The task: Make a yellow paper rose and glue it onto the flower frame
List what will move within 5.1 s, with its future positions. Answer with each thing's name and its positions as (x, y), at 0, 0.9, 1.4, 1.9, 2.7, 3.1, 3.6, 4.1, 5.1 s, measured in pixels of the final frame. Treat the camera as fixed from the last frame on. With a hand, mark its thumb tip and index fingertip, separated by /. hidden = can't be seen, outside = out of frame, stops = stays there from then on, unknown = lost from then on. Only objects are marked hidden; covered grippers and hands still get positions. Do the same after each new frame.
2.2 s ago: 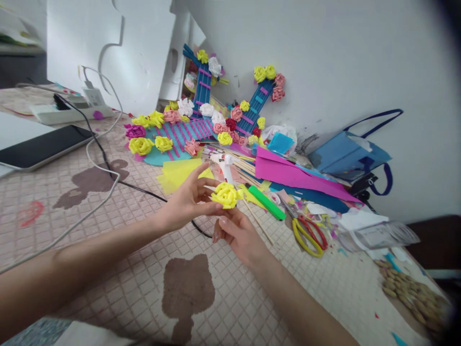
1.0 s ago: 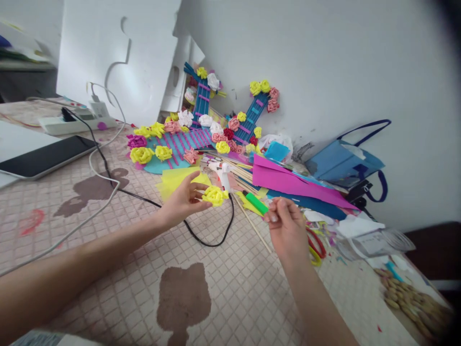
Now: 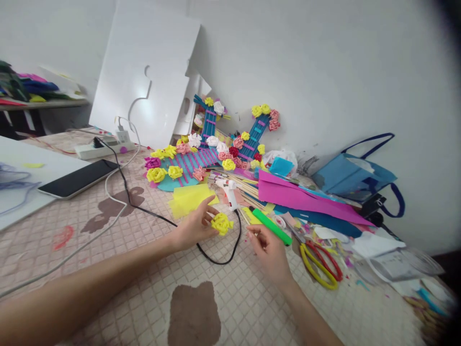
yellow paper rose: (222, 224) (218, 220) (217, 220) (214, 215) (211, 213) (211, 212) (210, 211) (209, 210) (208, 204)
light pink paper piece: (239, 198) (239, 198) (239, 198) (241, 196) (248, 192) (247, 198) (243, 197) (251, 191) (253, 234)
left hand: (218, 231)/(217, 198) (214, 224)/(213, 194) (213, 225)/(213, 195) (210, 219)/(210, 191) (207, 218)/(209, 191) (206, 216)/(207, 190) (206, 215)/(208, 190) (204, 214)/(207, 189) (205, 213)/(205, 186)
right hand: (250, 235)/(247, 232) (250, 236)/(245, 235) (254, 233)/(250, 234) (245, 199)/(243, 199) (257, 195)/(255, 195) (263, 203)/(261, 203) (250, 203)/(251, 201) (253, 191)/(253, 189) (260, 235)/(261, 237)

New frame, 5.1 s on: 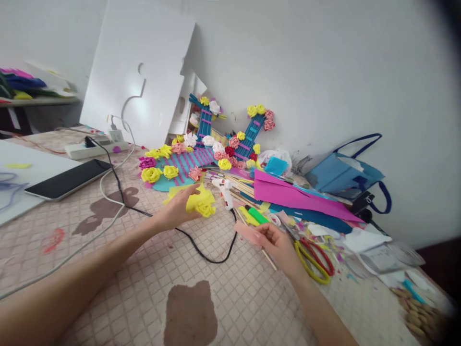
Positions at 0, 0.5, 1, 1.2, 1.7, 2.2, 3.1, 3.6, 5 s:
light pink paper piece: (249, 233) (242, 240) (240, 240) (239, 239) (262, 205) (241, 239) (239, 238) (241, 240) (244, 258)
red and yellow handled scissors: (307, 250) (307, 250) (307, 250) (307, 250) (307, 250) (307, 250) (305, 248) (305, 249) (266, 242)
left hand: (201, 213)/(201, 186) (233, 234)/(234, 221) (236, 232)/(233, 235) (236, 245)/(235, 232) (233, 239)/(232, 234) (235, 234)/(231, 233) (234, 230)/(224, 236) (236, 233)/(228, 239) (240, 247)/(231, 244)
right hand: (256, 234)/(256, 235) (249, 237)/(246, 236) (245, 243)/(244, 233) (246, 237)/(244, 234) (269, 205)/(270, 208) (255, 227)/(250, 234) (304, 251)/(312, 249) (303, 249)/(313, 250) (247, 250)/(254, 246)

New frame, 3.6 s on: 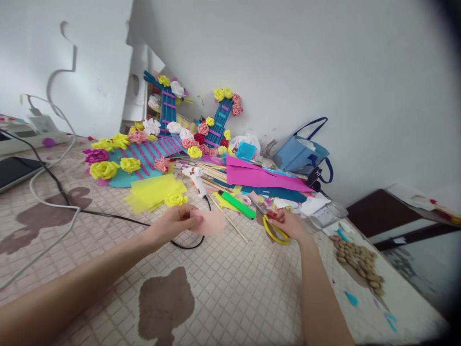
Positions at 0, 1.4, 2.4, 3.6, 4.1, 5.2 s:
light pink paper piece: (209, 223) (213, 238) (200, 210) (209, 239) (207, 241) (204, 219)
red and yellow handled scissors: (270, 221) (231, 219) (232, 224) (229, 228) (229, 226) (234, 223)
left hand: (205, 218)/(199, 224) (210, 230)/(203, 229) (197, 203)/(198, 205) (211, 228)/(207, 228) (211, 220)/(203, 227) (208, 222)/(207, 215)
right hand: (270, 221)/(278, 220) (217, 231)/(225, 226) (230, 227)/(216, 227) (214, 238)/(217, 235) (213, 242)/(216, 236) (221, 231)/(221, 228)

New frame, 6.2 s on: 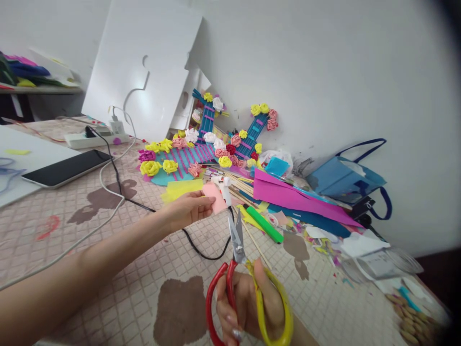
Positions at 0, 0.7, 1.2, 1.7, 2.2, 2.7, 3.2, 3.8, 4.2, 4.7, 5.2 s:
light pink paper piece: (215, 198) (219, 205) (219, 204) (216, 201) (217, 204) (221, 212) (220, 209) (223, 215) (224, 219) (223, 220) (226, 228)
left hand: (214, 200)/(213, 197) (221, 208)/(221, 200) (221, 209)/(221, 198) (219, 205)/(218, 193) (220, 209)/(220, 195) (223, 215)/(223, 204) (221, 212)/(221, 200) (225, 221)/(226, 207) (226, 223)/(226, 210) (226, 225)/(226, 211) (229, 233)/(230, 218)
right hand: (256, 253)/(220, 299) (252, 254)/(221, 298) (252, 253)/(233, 299) (251, 257)/(236, 300) (252, 257)/(225, 301) (253, 256)/(228, 303) (250, 258)/(234, 300) (251, 255)/(225, 299) (252, 257)/(231, 297) (252, 259)/(226, 297) (255, 257)/(227, 294)

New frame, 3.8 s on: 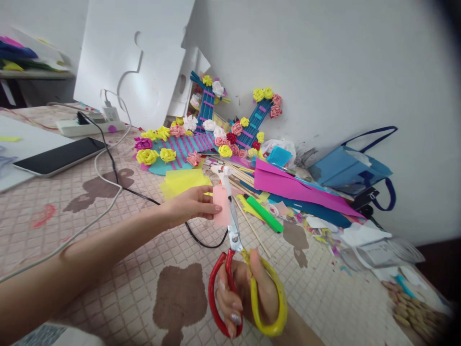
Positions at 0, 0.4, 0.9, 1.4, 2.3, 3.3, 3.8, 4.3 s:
light pink paper piece: (222, 205) (223, 208) (222, 209) (225, 217) (225, 217) (224, 218) (227, 239) (225, 228)
red and yellow handled scissors: (238, 255) (238, 253) (237, 253) (239, 253) (238, 252) (242, 249) (260, 232) (285, 206)
light pink paper strip offcut: hidden hidden hidden hidden hidden hidden (235, 244) (273, 218)
left hand: (224, 210)/(225, 196) (225, 212)/(225, 199) (225, 214)/(225, 201) (228, 222)/(229, 208) (228, 221)/(229, 208) (226, 222)/(228, 212) (230, 240)/(232, 226) (230, 233)/(219, 227)
right hand: (250, 244)/(223, 286) (251, 246)/(229, 284) (251, 247)/(224, 285) (254, 246)/(225, 281) (249, 249)/(226, 277) (254, 247)/(233, 272) (239, 244)/(244, 245) (276, 217)/(278, 212)

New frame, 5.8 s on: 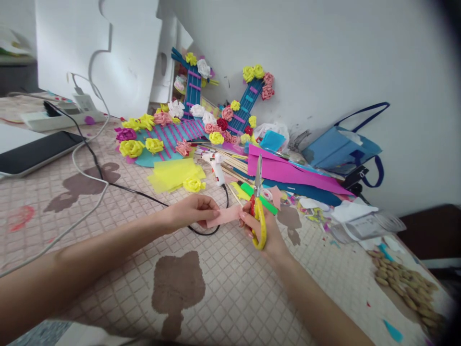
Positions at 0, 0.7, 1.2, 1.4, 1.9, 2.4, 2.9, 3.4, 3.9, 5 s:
light pink paper piece: (224, 216) (227, 214) (224, 220) (224, 220) (228, 219) (225, 219) (227, 220) (222, 222) (221, 222) (199, 183)
red and yellow handled scissors: (257, 202) (260, 199) (257, 201) (255, 202) (248, 206) (247, 208) (252, 206) (252, 206) (253, 205) (235, 220)
left hand: (225, 215)/(218, 218) (220, 210)/(226, 205) (220, 226)/(227, 222) (218, 228)/(226, 225) (226, 229)/(224, 231) (226, 227)/(222, 219) (226, 205)/(224, 215) (225, 225)/(223, 213) (225, 222)/(223, 214) (206, 176)/(199, 182)
right hand: (239, 212)/(245, 211) (243, 211)/(247, 210) (241, 213)/(244, 212) (240, 210)/(242, 213) (231, 217)/(237, 216) (231, 218)/(235, 218) (234, 216)/(239, 217) (235, 215)/(240, 215) (237, 215)/(241, 214) (233, 231)/(228, 237)

